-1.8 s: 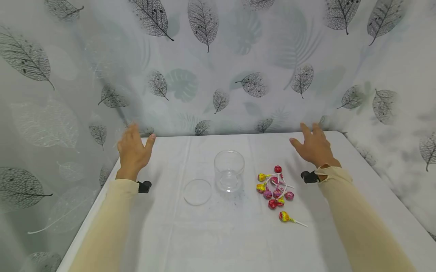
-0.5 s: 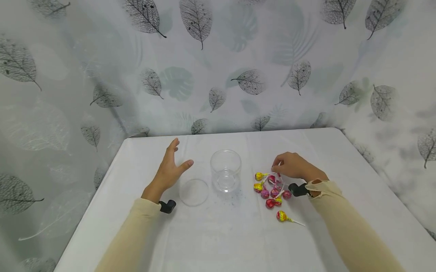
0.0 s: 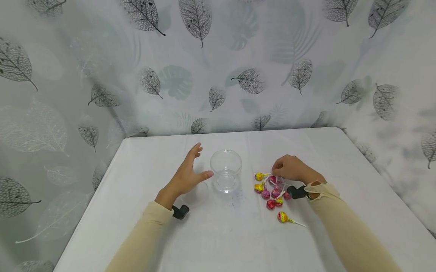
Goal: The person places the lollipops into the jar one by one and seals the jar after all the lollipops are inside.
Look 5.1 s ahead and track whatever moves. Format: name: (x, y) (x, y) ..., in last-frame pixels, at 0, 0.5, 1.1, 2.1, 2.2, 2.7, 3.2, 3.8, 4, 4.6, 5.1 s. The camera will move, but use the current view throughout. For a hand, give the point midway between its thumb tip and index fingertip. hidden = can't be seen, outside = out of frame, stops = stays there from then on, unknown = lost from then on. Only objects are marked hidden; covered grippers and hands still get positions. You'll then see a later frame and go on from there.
yellow lollipop: (260, 176) (259, 176) (261, 169) (261, 159) (260, 157) (255, 152) (247, 150) (241, 152) (239, 153) (234, 155) (230, 157)
left hand: (208, 158) (220, 163) (224, 163) stops
right hand: (274, 173) (273, 174) (272, 164) (272, 151) (271, 150) (268, 144) (260, 143) (253, 144) (252, 144) (247, 146) (243, 148)

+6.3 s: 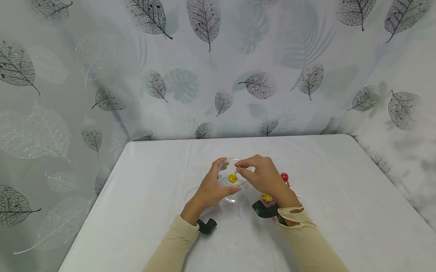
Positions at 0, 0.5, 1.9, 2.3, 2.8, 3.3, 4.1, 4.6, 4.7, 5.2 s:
pink lollipop: (284, 203) (284, 203) (284, 203) (284, 203) (280, 198) (275, 182) (270, 169) (263, 165) (262, 165) (256, 165)
right hand: (238, 167) (235, 175) (286, 171) (287, 183) (286, 181) (287, 169) (287, 157) (282, 153) (280, 153) (273, 153)

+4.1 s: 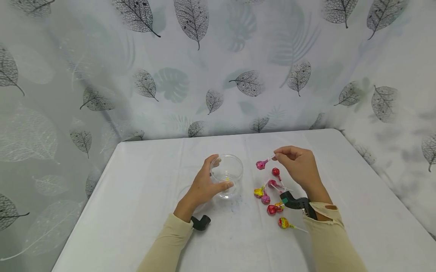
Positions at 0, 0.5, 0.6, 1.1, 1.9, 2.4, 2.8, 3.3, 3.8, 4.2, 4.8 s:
pink lollipop: (261, 165) (254, 161) (253, 161) (247, 161) (240, 161) (236, 163) (233, 163) (230, 165) (227, 168) (226, 169) (225, 173)
right hand: (277, 153) (272, 149) (270, 148) (263, 148) (256, 148) (252, 150) (250, 151) (246, 152) (243, 155) (241, 157) (236, 160)

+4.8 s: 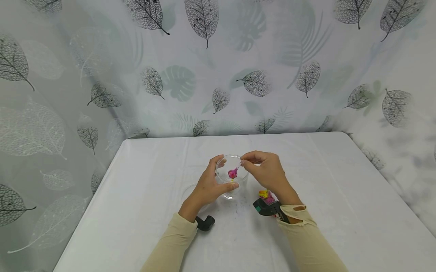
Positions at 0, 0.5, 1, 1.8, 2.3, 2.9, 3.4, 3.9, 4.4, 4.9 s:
pink lollipop: (233, 174) (234, 190) stops
red lollipop: (282, 174) (282, 174) (282, 174) (282, 174) (282, 172) (280, 172) (277, 163) (273, 159) (271, 158) (269, 156)
right hand: (243, 161) (244, 160) (269, 158) (289, 184) (290, 185) (293, 168) (290, 160) (291, 155) (289, 154) (287, 152)

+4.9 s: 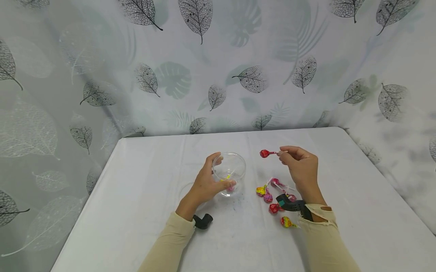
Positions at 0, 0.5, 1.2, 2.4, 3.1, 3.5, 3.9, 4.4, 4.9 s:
red lollipop: (265, 153) (261, 152) (258, 151) (247, 152) (239, 156) (235, 160) (232, 163) (231, 166) (237, 186)
right hand: (284, 149) (280, 147) (277, 147) (267, 147) (258, 150) (251, 153) (249, 155) (247, 157) (250, 155)

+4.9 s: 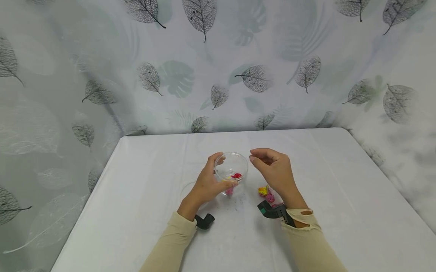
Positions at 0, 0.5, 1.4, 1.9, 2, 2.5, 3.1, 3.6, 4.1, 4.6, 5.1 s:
red lollipop: (276, 209) (276, 209) (276, 209) (276, 205) (274, 202) (273, 184) (267, 171) (262, 165) (259, 164) (259, 162) (253, 159)
right hand: (253, 155) (282, 165) (290, 200) (287, 197) (287, 195) (288, 179) (283, 165) (279, 160) (276, 157) (276, 156) (272, 153)

